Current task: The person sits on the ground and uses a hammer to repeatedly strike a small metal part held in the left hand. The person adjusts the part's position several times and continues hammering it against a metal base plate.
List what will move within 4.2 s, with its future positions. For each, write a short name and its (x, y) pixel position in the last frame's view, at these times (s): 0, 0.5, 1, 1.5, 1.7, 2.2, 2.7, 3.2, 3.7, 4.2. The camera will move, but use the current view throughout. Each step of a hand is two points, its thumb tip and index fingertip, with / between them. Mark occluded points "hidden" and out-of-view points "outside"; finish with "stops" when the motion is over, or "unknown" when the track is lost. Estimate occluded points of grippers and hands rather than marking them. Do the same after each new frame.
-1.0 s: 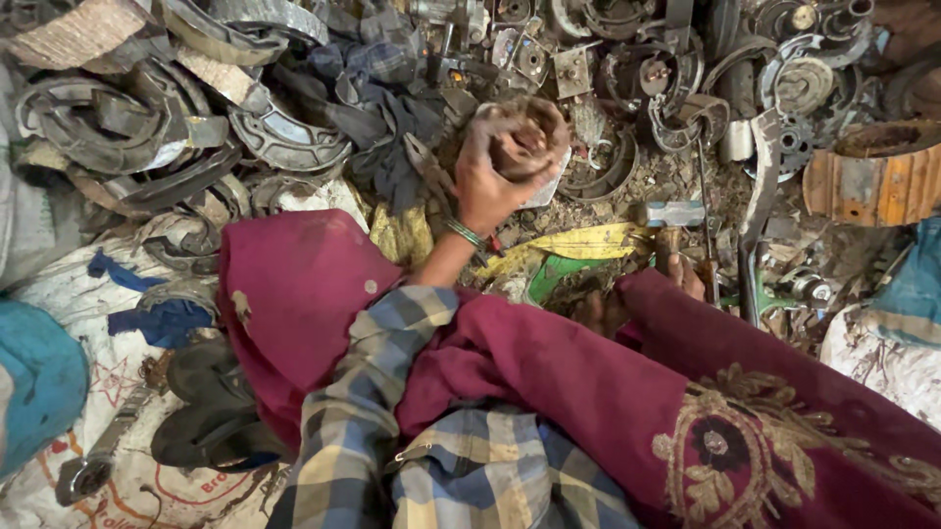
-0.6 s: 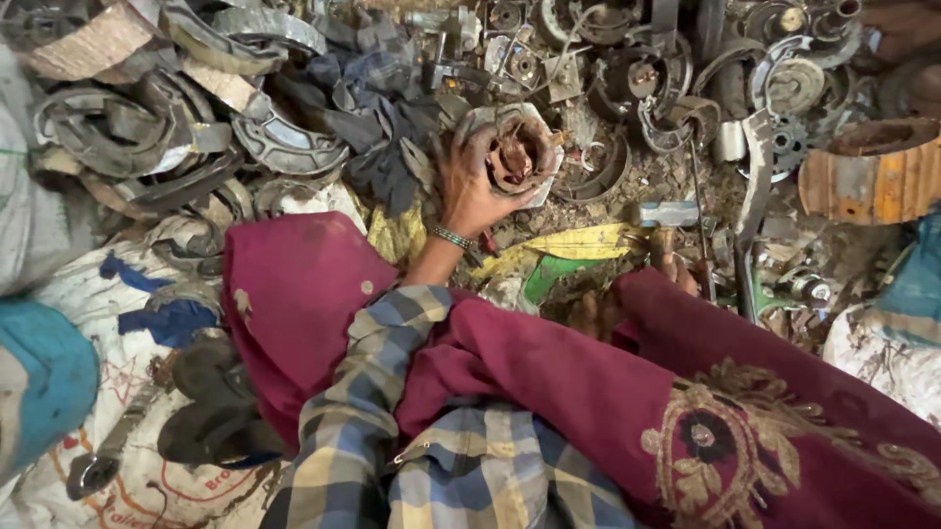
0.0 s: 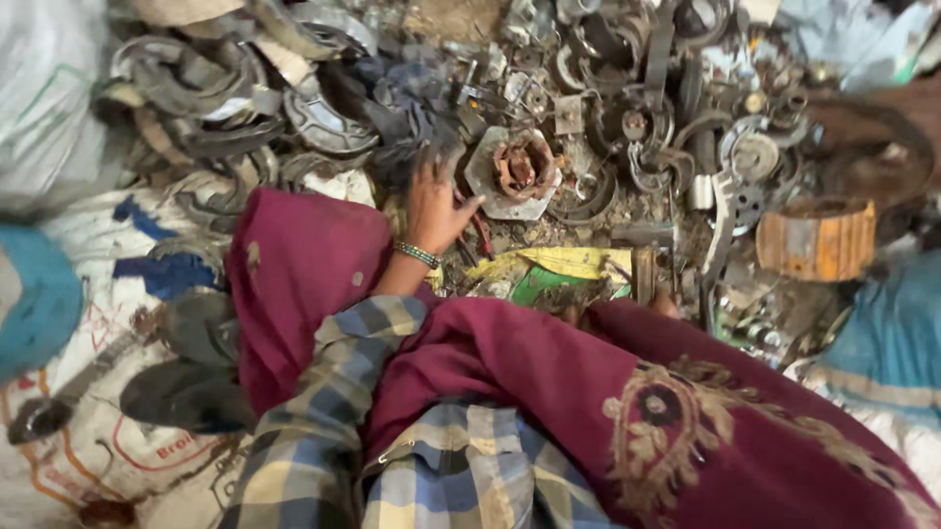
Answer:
steel-headed hammer with wooden handle: (644, 253) (902, 139) (667, 80) (839, 141) (610, 131) (598, 268) (608, 285) (858, 249) (581, 184) (611, 278)
left hand: (483, 198)/(459, 142) (475, 176)/(456, 137) (489, 169)/(468, 132) (482, 175)/(461, 145) (488, 170)/(463, 123) (544, 219)/(529, 124) (539, 222)/(521, 148) (540, 213)/(529, 135) (533, 203)/(506, 118) (539, 228)/(532, 135)
right hand: (607, 303)/(618, 295) (881, 116)/(932, 93) (637, 148)/(665, 121) (688, 159)/(737, 121) (594, 191)/(617, 160) (596, 318)/(618, 289) (598, 332)/(610, 318) (807, 239)/(846, 223) (572, 237)/(599, 200) (623, 311)/(606, 306)

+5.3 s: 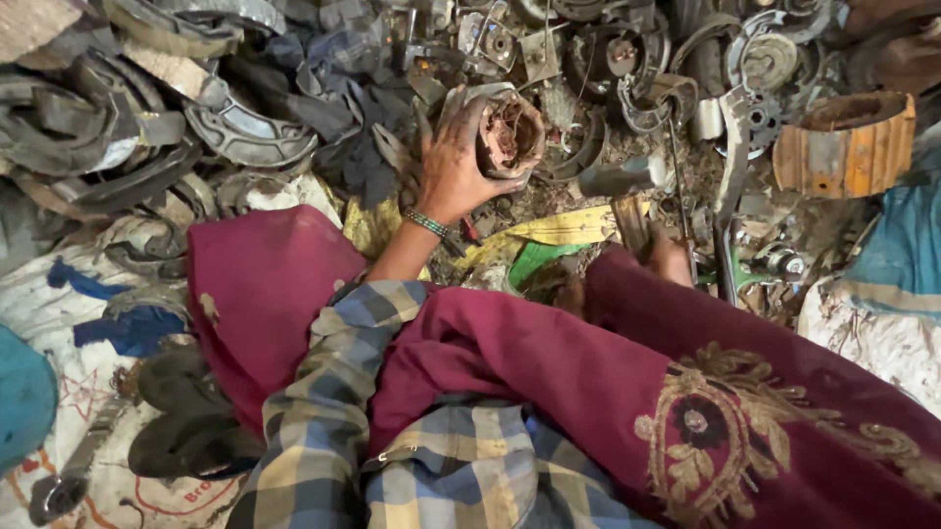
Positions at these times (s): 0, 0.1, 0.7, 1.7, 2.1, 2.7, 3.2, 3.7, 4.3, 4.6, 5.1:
round rusty motor stator with copper windings: (509, 137) (509, 135) (517, 140) (495, 145) (500, 144) (467, 145) (496, 146) (507, 160) (507, 166) stops
steel-headed hammer with wooden handle: (626, 203) (653, 183) (635, 162) (576, 199) (590, 206) (619, 221) stops
long thin screwdriver: (681, 203) (681, 203) (681, 203) (681, 203) (681, 203) (664, 206) (728, 197) (636, 237) (615, 254) (621, 251) (604, 250)
left hand: (518, 186)/(481, 93) (520, 187)/(481, 95) (530, 192)/(493, 102) (513, 194)/(470, 113) (510, 190)/(468, 109) (477, 197)/(432, 105) (510, 190)/(464, 111) (521, 201)/(482, 127) (517, 217)/(481, 137) (521, 216)/(489, 141) (519, 210)/(515, 155)
right hand: (607, 266)/(616, 239) (631, 233)/(665, 199) (626, 206)/(669, 187) (575, 245)/(597, 219) (578, 268)/(591, 236) (647, 250)/(660, 243) (749, 256)/(768, 236) (708, 319)/(674, 258) (718, 338)/(661, 286) (710, 340)/(662, 280) (698, 341)/(637, 280)

